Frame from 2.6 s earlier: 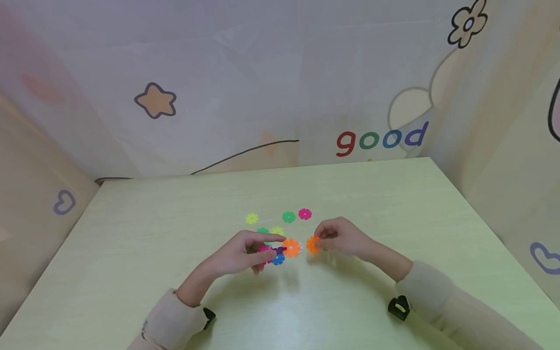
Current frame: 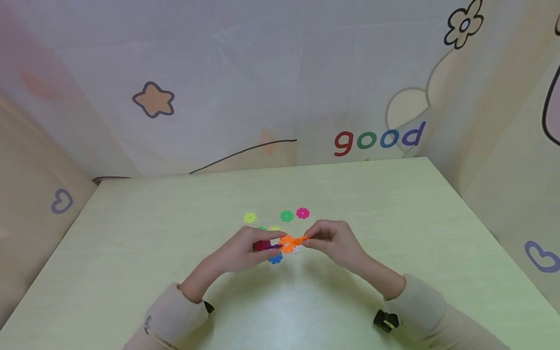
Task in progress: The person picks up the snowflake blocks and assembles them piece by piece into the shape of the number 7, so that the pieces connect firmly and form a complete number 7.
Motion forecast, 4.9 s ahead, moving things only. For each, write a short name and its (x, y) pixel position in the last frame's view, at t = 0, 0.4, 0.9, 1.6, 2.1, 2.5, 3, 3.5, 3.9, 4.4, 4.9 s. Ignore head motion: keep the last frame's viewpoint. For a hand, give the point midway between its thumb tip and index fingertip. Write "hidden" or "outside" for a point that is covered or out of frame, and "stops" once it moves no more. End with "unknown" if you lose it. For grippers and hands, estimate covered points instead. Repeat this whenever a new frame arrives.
multicolored snowflake block assembly: (274, 246) (272, 248) (271, 251) (265, 249) (261, 245) (260, 241) (258, 238) stops
orange snowflake block: (300, 240) (297, 244) (293, 247) (288, 244) (285, 240) (284, 235) (283, 230) (282, 227) (281, 225) (281, 225) (279, 221)
left hand: (286, 242) (289, 248) (287, 248) (280, 246) (276, 242) (275, 238) (275, 234) (268, 218) (266, 217) (266, 217) (270, 221)
right hand: (304, 238) (302, 241) (298, 244) (309, 219) (309, 206) (303, 207) (303, 210) (305, 213) (307, 213) (306, 215) (304, 219)

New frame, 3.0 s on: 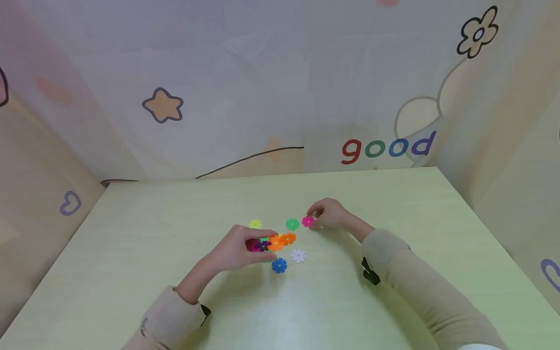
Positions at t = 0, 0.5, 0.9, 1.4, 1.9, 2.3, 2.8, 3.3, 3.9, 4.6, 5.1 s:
multicolored snowflake block assembly: (263, 246) (264, 245) (265, 244) (265, 245) (265, 242) (266, 240) (268, 243) (271, 249) (278, 257) (281, 262) (279, 264)
pink snowflake block: (308, 222) (308, 223) (311, 224) (312, 227) (309, 231) (310, 232) (309, 232) (306, 232) (302, 233) (299, 235) (299, 237)
left hand: (281, 242) (274, 226) (272, 225) (272, 225) (276, 229) (281, 237) (283, 240) (286, 242) (288, 247) (289, 234) (290, 236)
right hand: (309, 218) (311, 220) (313, 220) (312, 223) (310, 227) (311, 229) (309, 228) (306, 229) (301, 232) (299, 234) (298, 236)

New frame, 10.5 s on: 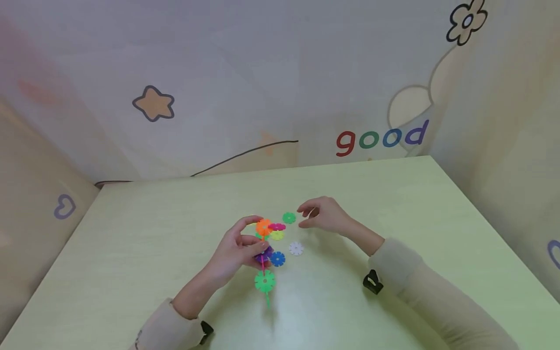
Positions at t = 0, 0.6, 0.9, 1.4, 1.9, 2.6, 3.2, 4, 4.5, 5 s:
green snowflake block: (289, 218) (289, 218) (289, 218) (293, 218) (295, 218) (297, 218) (293, 219) (289, 225) (290, 228) (287, 230)
right hand: (300, 215) (304, 209) (293, 212) (296, 214) (298, 214) (299, 211) (296, 213) (290, 219) (291, 221) (287, 224)

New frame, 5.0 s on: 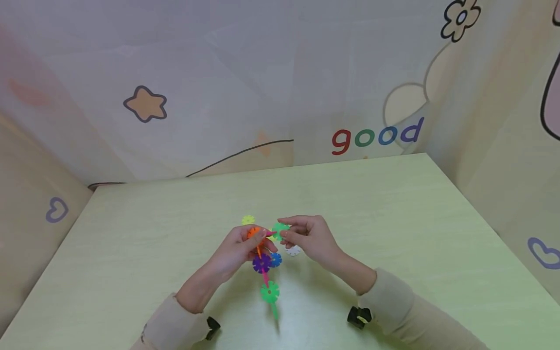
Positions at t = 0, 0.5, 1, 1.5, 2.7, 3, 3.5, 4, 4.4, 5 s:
multicolored snowflake block assembly: (262, 263) (243, 263) (231, 263) (229, 264) (235, 265) (237, 266) (243, 266) (241, 266) (239, 272) (236, 277)
orange snowflake block: (255, 235) (236, 234) (226, 235) (224, 235) (230, 237) (232, 238) (239, 239) (238, 237) (238, 242) (237, 245)
pink snowflake block: (268, 234) (253, 232) (241, 234) (238, 233) (245, 235) (248, 236) (253, 237) (255, 237) (250, 243) (248, 247)
green snowflake block: (281, 231) (264, 230) (252, 232) (250, 231) (256, 232) (259, 233) (265, 235) (265, 236) (263, 242) (261, 246)
white snowflake block: (293, 250) (293, 250) (293, 250) (292, 248) (290, 237) (288, 234) (283, 232) (280, 235) (278, 238) (276, 242)
left hand: (275, 231) (260, 229) (248, 230) (246, 230) (252, 233) (255, 234) (261, 234) (263, 228) (266, 236) (267, 242)
right hand: (282, 224) (290, 227) (295, 240) (294, 243) (292, 233) (290, 229) (287, 232) (283, 235) (281, 239) (280, 243)

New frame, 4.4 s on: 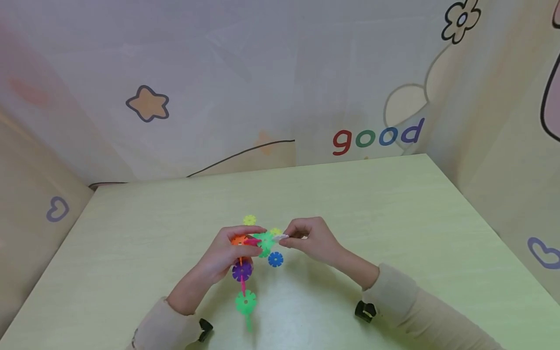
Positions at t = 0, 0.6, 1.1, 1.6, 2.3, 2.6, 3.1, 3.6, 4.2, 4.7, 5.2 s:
multicolored snowflake block assembly: (242, 271) (239, 276) (239, 276) (240, 277) (242, 286) (232, 281) (231, 277) (232, 279) (234, 278) stops
orange snowflake block: (240, 241) (239, 245) (239, 245) (240, 246) (238, 255) (227, 252) (225, 250) (225, 251) (226, 250) (228, 251) (231, 252)
pink snowflake block: (252, 242) (250, 247) (250, 247) (250, 246) (248, 252) (237, 247) (233, 242) (236, 244) (237, 244) (238, 243) hidden
green snowflake block: (265, 241) (263, 246) (264, 246) (264, 245) (259, 250) (248, 244) (244, 238) (245, 240) (247, 240) (248, 239) (251, 239)
white snowflake block: (281, 237) (279, 242) (277, 242) (277, 243) (271, 244) (260, 238) (255, 232) (257, 234) (259, 233) (261, 234) (264, 234)
blue snowflake block: (276, 260) (276, 260) (276, 260) (276, 260) (276, 260) (276, 260) (276, 260) (276, 260) (283, 251) (287, 238) (284, 231)
left hand: (268, 235) (269, 242) (269, 241) (268, 240) (268, 245) (259, 240) (254, 234) (256, 237) (258, 236) stops
right hand: (283, 238) (282, 242) (280, 245) (281, 243) (278, 243) (281, 245) (278, 252) (278, 255) (286, 248) (288, 232) (285, 225)

